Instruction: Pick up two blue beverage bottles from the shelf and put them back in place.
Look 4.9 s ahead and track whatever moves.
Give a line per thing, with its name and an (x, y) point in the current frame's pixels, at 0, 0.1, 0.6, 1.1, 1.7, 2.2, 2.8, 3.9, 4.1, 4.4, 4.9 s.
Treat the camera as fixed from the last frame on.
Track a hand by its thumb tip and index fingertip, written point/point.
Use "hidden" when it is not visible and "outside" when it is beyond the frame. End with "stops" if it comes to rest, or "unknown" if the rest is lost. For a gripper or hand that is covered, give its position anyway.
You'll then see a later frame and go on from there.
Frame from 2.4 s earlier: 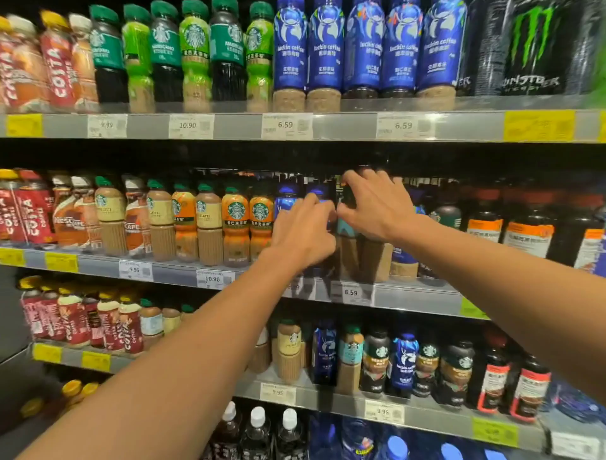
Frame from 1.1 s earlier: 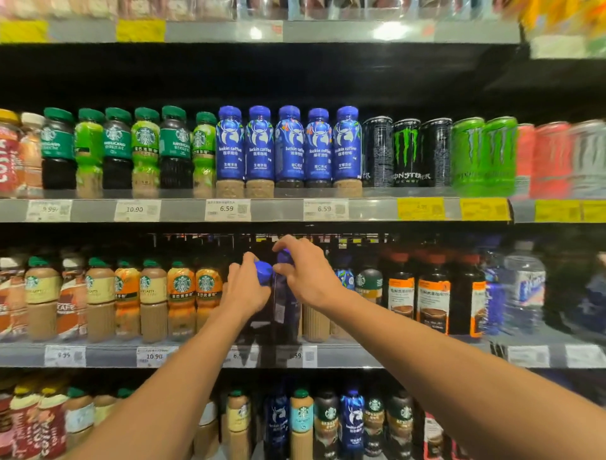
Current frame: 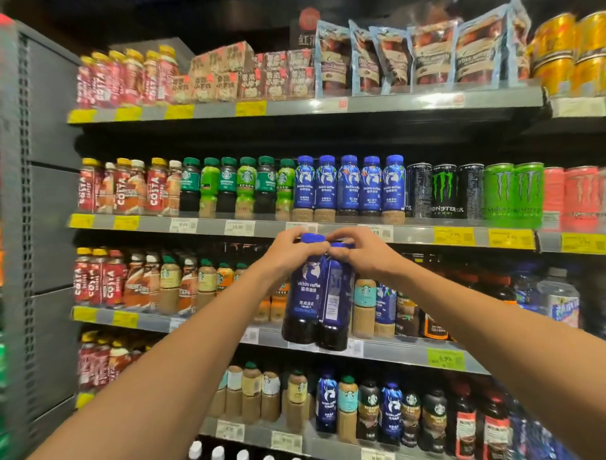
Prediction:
blue Luckin black coffee bottle: (305, 289) (304, 293) (326, 310) (394, 316) (344, 304) (277, 293) (264, 278) (252, 254) (253, 253) (261, 238) (267, 234)
blue Luckin black coffee bottle: (336, 296) (334, 293) (335, 240) (367, 248) (323, 236) (262, 235) (256, 224) (239, 204) (241, 202) (250, 186) (282, 185)
left hand: (329, 247)/(320, 246) (328, 249)/(322, 249) (351, 269)/(352, 255) (385, 271)/(385, 266) (336, 256)/(339, 252) (275, 249)/(282, 237) (267, 238)/(275, 228) (254, 214)/(260, 202) (255, 212)/(262, 199) (260, 197)/(270, 185) (274, 194)/(278, 174)
right hand: (329, 248)/(326, 241) (323, 243)/(325, 235) (319, 229)/(326, 222) (347, 243)/(357, 230) (315, 225)/(318, 228) (287, 200)/(291, 203) (279, 171)/(279, 168) (276, 172)/(279, 163) (273, 173)/(276, 161) (260, 181)/(257, 188) (269, 157)/(278, 167)

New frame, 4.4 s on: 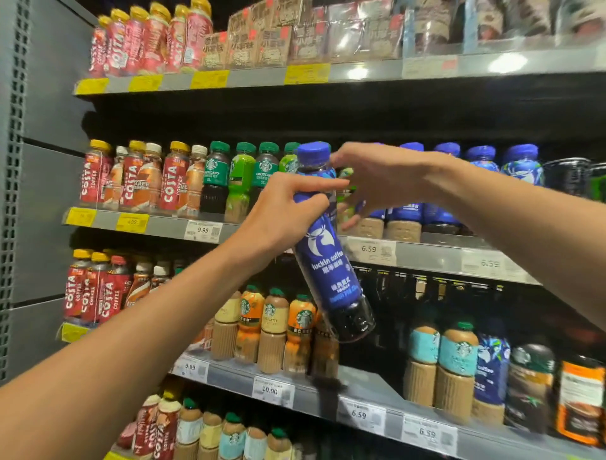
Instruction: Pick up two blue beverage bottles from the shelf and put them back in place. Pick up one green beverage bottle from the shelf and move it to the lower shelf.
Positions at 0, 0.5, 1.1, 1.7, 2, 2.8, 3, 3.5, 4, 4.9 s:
blue Luckin black coffee bottle: (329, 266) (330, 261) (310, 229) (331, 228) (355, 217) (365, 146) (371, 146) (350, 142) (308, 170) (306, 183)
blue Luckin black coffee bottle: (316, 175) (352, 183) (338, 185) stops
dark green Starbucks Americano bottle: (290, 163) (290, 163) (290, 163) (290, 163) (290, 163) (323, 173) (327, 169) (305, 101) (287, 118) (360, 226)
left hand: (330, 194)/(345, 176) (353, 191)/(361, 159) (331, 152)/(318, 132) (343, 149)/(337, 146) (340, 146)/(344, 157) (329, 178)/(304, 157) (333, 180)/(305, 156) (320, 110)/(288, 75) (299, 127)/(276, 91) (389, 204)/(345, 186)
right hand: (325, 170)/(316, 183) (344, 132)/(351, 151) (329, 146)/(341, 132) (348, 205)/(321, 194) (358, 192)/(362, 154) (369, 121)/(397, 86) (369, 120)/(391, 82) (359, 114)/(384, 79) (305, 157)/(328, 122) (364, 225)/(358, 203)

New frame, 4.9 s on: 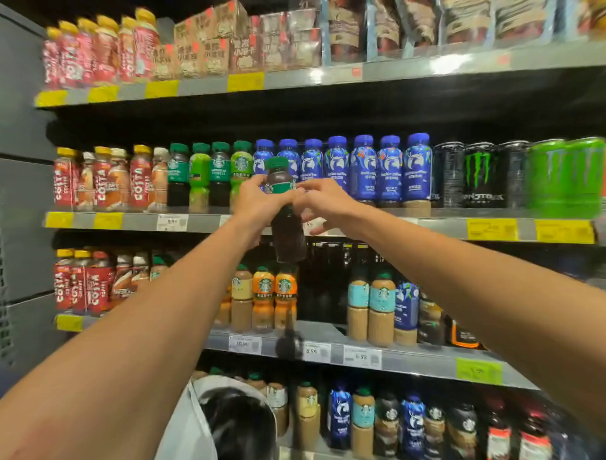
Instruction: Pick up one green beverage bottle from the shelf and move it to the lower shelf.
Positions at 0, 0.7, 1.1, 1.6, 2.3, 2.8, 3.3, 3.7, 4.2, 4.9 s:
dark green Starbucks Americano bottle: (284, 209) (501, 265) (507, 302) (481, 330) (455, 354) (453, 368) (459, 355) (456, 345) (461, 357) (500, 403)
left hand: (307, 190)/(280, 178) (517, 206)/(453, 213) (423, 310)/(395, 274) (424, 304)/(407, 263) (400, 307)/(392, 265) (402, 303)/(394, 264) (465, 330)/(458, 316) (456, 316)/(455, 303) (380, 304)/(371, 259) (398, 298)/(378, 265)
right hand: (291, 208)/(290, 191) (455, 273)/(472, 226) (475, 309)/(493, 278) (474, 341)/(474, 307) (448, 362)/(447, 326) (449, 375)/(442, 346) (434, 357)/(450, 322) (421, 348)/(451, 302) (432, 360)/(459, 321) (482, 412)/(496, 367)

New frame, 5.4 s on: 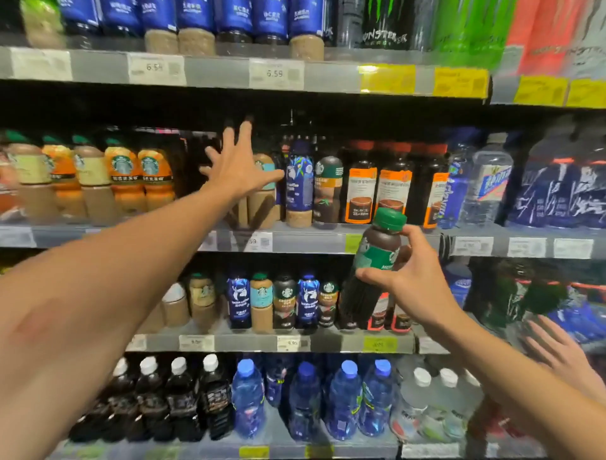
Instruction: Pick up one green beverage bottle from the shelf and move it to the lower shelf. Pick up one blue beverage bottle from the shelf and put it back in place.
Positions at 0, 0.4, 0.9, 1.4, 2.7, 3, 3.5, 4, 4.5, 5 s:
dark green Starbucks Americano bottle: (372, 266) (327, 309) (350, 299) (276, 310) (225, 332) (226, 310) (232, 303) stops
blue Luckin coffee bottle: (239, 301) (239, 301) (236, 302) (233, 303) (189, 277) (178, 226) (181, 167) (200, 175) (285, 176) (278, 178)
beige Starbucks bottle with teal label: (241, 201) (241, 201) (241, 201) (241, 201) (241, 201) (241, 201) (241, 201) (241, 201) (241, 201) (230, 189)
left hand: (281, 175)/(246, 125) (190, 234)/(194, 226) (251, 305)/(247, 271) (231, 294)/(224, 270) (209, 246)/(186, 228) (197, 193)/(172, 183) (195, 137)/(173, 125) (215, 145)/(190, 127) (285, 118)/(282, 130) (267, 163)/(240, 149)
right hand: (359, 275)/(380, 234) (311, 322)/(332, 289) (331, 309)/(356, 285) (261, 328)/(276, 290) (223, 298)/(238, 277) (222, 300)/(225, 271) (232, 263)/(222, 240) (245, 212)/(247, 188) (262, 191)/(284, 171) (257, 190)/(285, 167)

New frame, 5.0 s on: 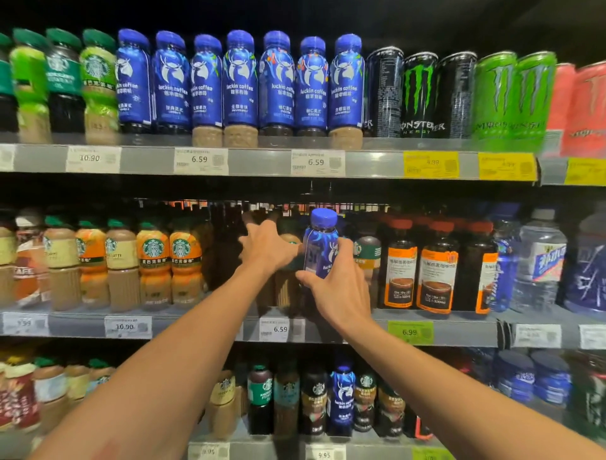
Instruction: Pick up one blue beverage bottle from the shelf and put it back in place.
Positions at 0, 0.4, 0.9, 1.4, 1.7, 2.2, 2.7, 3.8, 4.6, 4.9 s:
dark green Starbucks Americano bottle: (260, 396) (260, 396) (260, 396) (260, 396) (260, 396) (260, 396) (260, 396) (260, 396) (252, 399) (246, 410)
blue Luckin coffee bottle: (320, 261) (291, 259) (295, 264) stops
beige Starbucks bottle with teal label: (266, 270) (224, 270) (218, 268) (213, 266) (211, 266) (218, 267) (238, 269) stops
beige Starbucks bottle with teal label: (289, 270) (252, 268) (251, 264) (248, 262) (248, 259) (260, 266) (274, 266) (267, 267) stops
left hand: (304, 242)/(275, 226) (271, 246)/(240, 227) (256, 229)/(236, 227) (223, 235)/(224, 214) (222, 232)/(221, 209) (238, 230)/(237, 211) (248, 230)/(249, 216) (159, 299)/(168, 291) (184, 305)/(191, 304) (184, 309)/(189, 294)
right hand: (296, 273)/(326, 248) (279, 269)/(312, 227) (287, 270)/(313, 226) (237, 229)/(246, 234) (232, 248)/(238, 240) (239, 250)/(245, 232) (258, 248)/(273, 227) (208, 428)/(222, 389) (240, 383)/(259, 369) (232, 397)/(247, 365)

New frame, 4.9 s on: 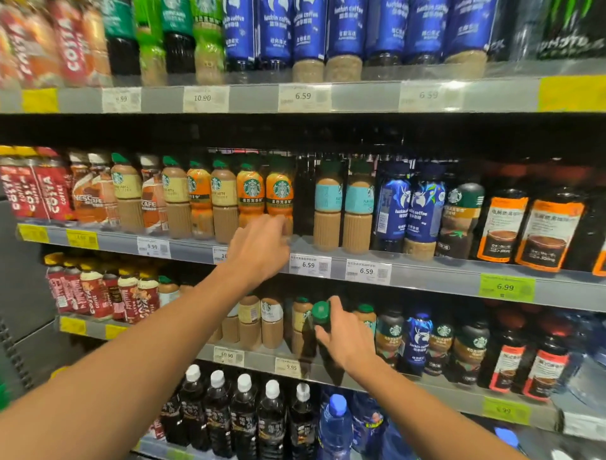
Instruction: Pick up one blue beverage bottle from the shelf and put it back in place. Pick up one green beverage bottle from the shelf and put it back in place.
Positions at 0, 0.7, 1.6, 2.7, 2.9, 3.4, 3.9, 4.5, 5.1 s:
dark green Starbucks Americano bottle: (327, 337) (297, 297) (294, 198) (297, 220) (294, 261) (277, 326) (278, 318) (296, 322) (301, 325)
left hand: (283, 241)/(286, 229) (260, 281)/(261, 236) (275, 247)/(267, 201) (211, 269)/(205, 245) (212, 303)/(205, 276) (288, 333)/(280, 313) (292, 319)/(274, 306) (307, 328)/(290, 322) (392, 339)/(383, 291)
right hand: (317, 323)/(329, 299) (304, 273)/(299, 245) (286, 164)/(297, 143) (295, 186)/(302, 165) (294, 227)/(301, 205) (276, 316)/(276, 291) (296, 310)/(303, 284) (314, 326)/(320, 290) (404, 328)/(410, 300)

